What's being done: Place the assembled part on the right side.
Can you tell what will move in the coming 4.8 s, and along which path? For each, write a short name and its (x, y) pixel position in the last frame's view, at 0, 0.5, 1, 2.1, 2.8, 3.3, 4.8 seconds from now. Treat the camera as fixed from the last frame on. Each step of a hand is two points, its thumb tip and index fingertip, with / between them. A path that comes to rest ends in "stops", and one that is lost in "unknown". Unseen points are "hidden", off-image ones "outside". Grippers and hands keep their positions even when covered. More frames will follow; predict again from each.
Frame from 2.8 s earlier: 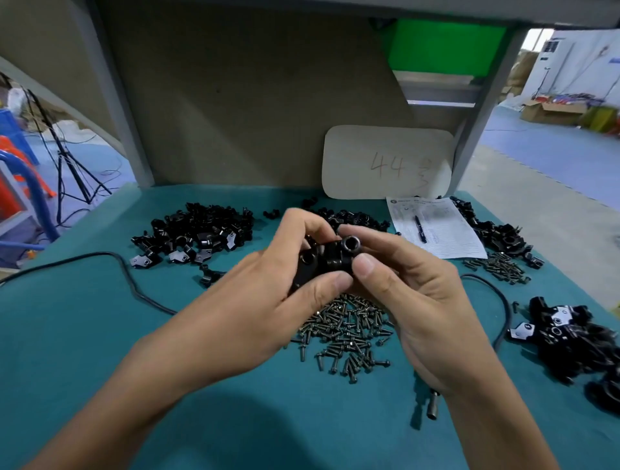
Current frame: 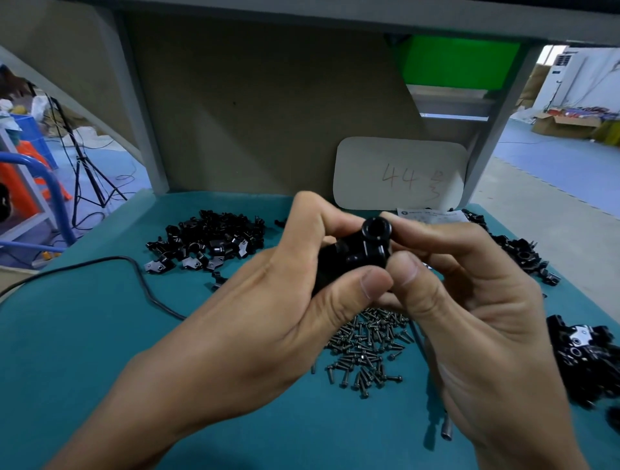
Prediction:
black plastic clamp assembly: hidden hidden hidden (312, 317) (318, 319) (321, 320) (315, 332)
blue electric screwdriver: (447, 424) (447, 424) (447, 424) (447, 424) (447, 424) (447, 424) (437, 312)

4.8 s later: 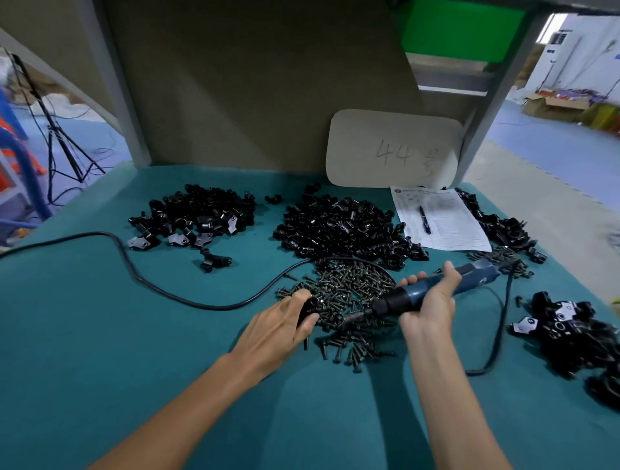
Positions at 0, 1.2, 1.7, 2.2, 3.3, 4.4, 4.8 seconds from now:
black plastic clamp assembly: (309, 309) (307, 309) (306, 308) (310, 305) (325, 310) (286, 303) (282, 301)
blue electric screwdriver: (431, 289) (410, 285) (410, 280) (424, 257) (439, 259) (459, 301) (434, 286)
left hand: (316, 314)/(308, 293) (312, 312)/(305, 294) (311, 312)/(303, 295) (325, 303)/(321, 305) (320, 325)/(323, 300) (299, 300)/(286, 295) (298, 302)/(291, 299)
right hand: (437, 259)/(430, 275) (418, 261)/(411, 267) (418, 258)/(413, 263) (418, 243)/(448, 243) (444, 228)/(454, 235) (438, 291)/(458, 290) (407, 285)/(429, 269)

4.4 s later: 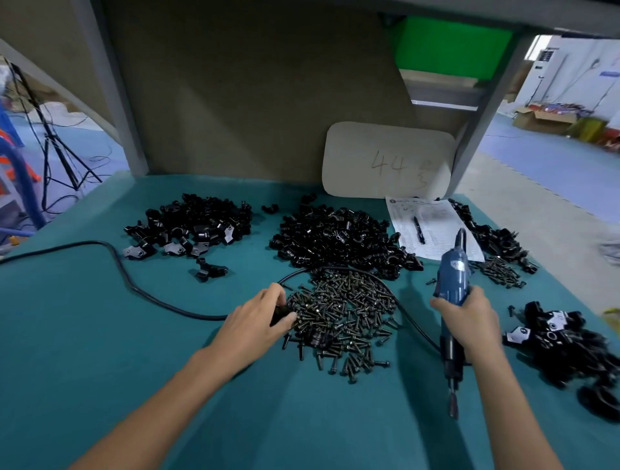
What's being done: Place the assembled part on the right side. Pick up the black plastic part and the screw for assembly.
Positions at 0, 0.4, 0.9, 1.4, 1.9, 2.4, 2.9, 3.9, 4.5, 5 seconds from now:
black plastic clamp assembly: (281, 313) (277, 310) (246, 263) (254, 251) stops
blue electric screwdriver: (452, 310) (427, 296) (436, 312) stops
black plastic bracket body: hidden hidden hidden hidden (209, 223) (226, 209) (298, 252) (305, 263) (300, 263) (304, 289)
black plastic clamp cap: hidden hidden hidden hidden (363, 229) (351, 250) (358, 256) (351, 263) (352, 269) (349, 277)
left hand: (295, 310)/(281, 305) (294, 311)/(287, 308) (256, 268)/(256, 257) (260, 248)/(246, 248) (223, 240)/(214, 229) (219, 209)/(234, 201) (301, 241)/(297, 218) (332, 276)/(319, 262) (324, 267)/(330, 248) (318, 263)/(338, 262)
right hand: (432, 301)/(452, 300) (401, 295)/(423, 279) (333, 281)/(330, 270) (361, 250)/(366, 245) (361, 225)/(361, 227) (350, 254)/(348, 242) (350, 269)/(347, 240) (354, 272)/(352, 241) (362, 270)/(339, 248) (362, 268)/(343, 255)

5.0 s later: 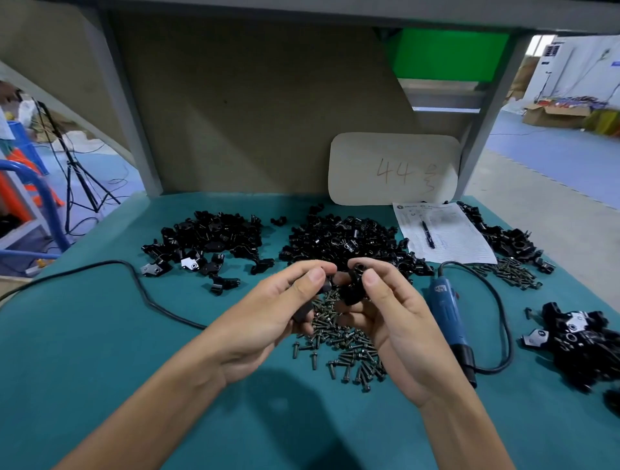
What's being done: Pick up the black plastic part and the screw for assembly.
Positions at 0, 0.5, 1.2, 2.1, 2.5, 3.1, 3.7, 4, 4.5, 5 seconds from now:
black plastic bracket body: (310, 298) (313, 295) (309, 288) (325, 283) (326, 280) (331, 281) (336, 282) (332, 279) (306, 285) (306, 292)
black plastic clamp cap: (354, 285) (336, 280) (337, 268) (346, 263) (346, 261) (348, 264) (352, 266) (347, 266) (316, 276) (314, 283)
left hand: (322, 273)/(343, 271) (316, 263)/(335, 277) (333, 283)/(334, 250) (350, 280)/(359, 246) (352, 282)/(361, 237) (355, 281)/(363, 240) (362, 279)/(370, 258) (355, 276)/(364, 266) (321, 284)/(319, 276) (319, 291)/(316, 280)
right hand: (366, 276)/(347, 265) (346, 284)/(336, 257) (352, 279)/(339, 253) (370, 277)/(359, 256) (372, 273)/(363, 249) (372, 275)/(362, 252) (377, 279)/(366, 256) (374, 287)/(358, 255) (346, 317)/(339, 305) (342, 329)/(331, 317)

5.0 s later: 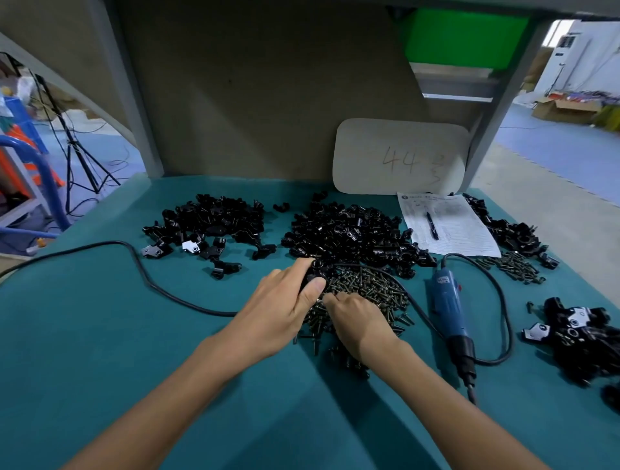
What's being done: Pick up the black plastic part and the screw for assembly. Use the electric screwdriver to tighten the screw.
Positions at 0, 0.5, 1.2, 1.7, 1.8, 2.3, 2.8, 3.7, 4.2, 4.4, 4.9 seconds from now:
blue electric screwdriver: (451, 320) (451, 320) (451, 320) (451, 320) (451, 320) (451, 320) (451, 320) (423, 285) (413, 286) (406, 288) (411, 290)
black plastic bracket body: (309, 278) (309, 275) (311, 274) (310, 273) (311, 273) (313, 277) (318, 283) (312, 320) stops
black plastic clamp cap: (318, 269) (319, 266) (321, 267) (321, 266) (321, 266) (325, 269) (328, 277) (319, 315) stops
dark metal screw: hidden hidden (342, 265) (333, 269) (331, 272) (335, 273) hidden hidden hidden hidden hidden
left hand: (323, 278)/(319, 267) (324, 274)/(320, 261) (324, 276)/(322, 261) (322, 276)/(320, 260) (322, 277)/(320, 261) (327, 278)/(319, 255) (328, 287)/(321, 264) (322, 319)/(316, 304) (319, 317)/(315, 308) (318, 317)/(311, 320) (317, 318)/(313, 305)
right hand: (343, 317)/(332, 305) (335, 321)/(328, 307) (349, 265)/(344, 260) (338, 271)/(330, 257) (336, 275)/(331, 261) (340, 266)/(334, 285) (377, 265)/(383, 288) (424, 260)/(416, 275) (427, 258)/(406, 275) (424, 259)/(400, 276) (418, 262)/(403, 277)

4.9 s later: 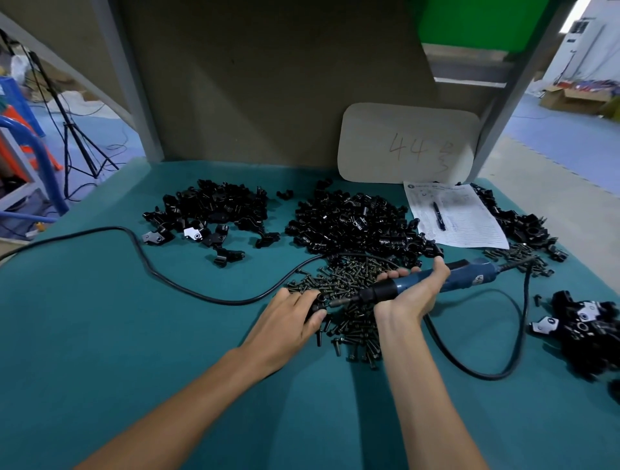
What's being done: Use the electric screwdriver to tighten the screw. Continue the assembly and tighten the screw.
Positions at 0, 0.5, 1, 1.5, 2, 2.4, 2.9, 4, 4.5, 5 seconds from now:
blue electric screwdriver: (424, 282) (426, 283) (425, 284) (424, 285) (423, 286) (422, 284) (421, 284) (442, 277) (456, 310) (452, 300)
black plastic bracket body: (314, 307) (314, 307) (314, 308) (315, 307) (314, 307) (313, 306) (312, 307) (311, 308) (314, 304) (335, 280)
black plastic clamp cap: (321, 303) (322, 303) (321, 303) (322, 303) (321, 302) (321, 302) (320, 302) (320, 302) (324, 297) (352, 271)
left hand: (323, 308)/(318, 295) (324, 308)/(320, 300) (324, 308)/(320, 296) (324, 308)/(320, 296) (324, 309)/(320, 298) (325, 308)/(322, 301) (324, 308)/(320, 298) (321, 307)/(317, 304) (328, 302)/(325, 292) (349, 285)/(342, 260)
right hand: (427, 253)/(411, 268) (426, 255)/(409, 269) (427, 256)/(410, 270) (429, 258)/(410, 271) (429, 258)/(410, 272) (441, 255)/(411, 269) (428, 255)/(409, 269) (427, 260)/(455, 261) (442, 302)/(470, 292) (350, 274)/(349, 264)

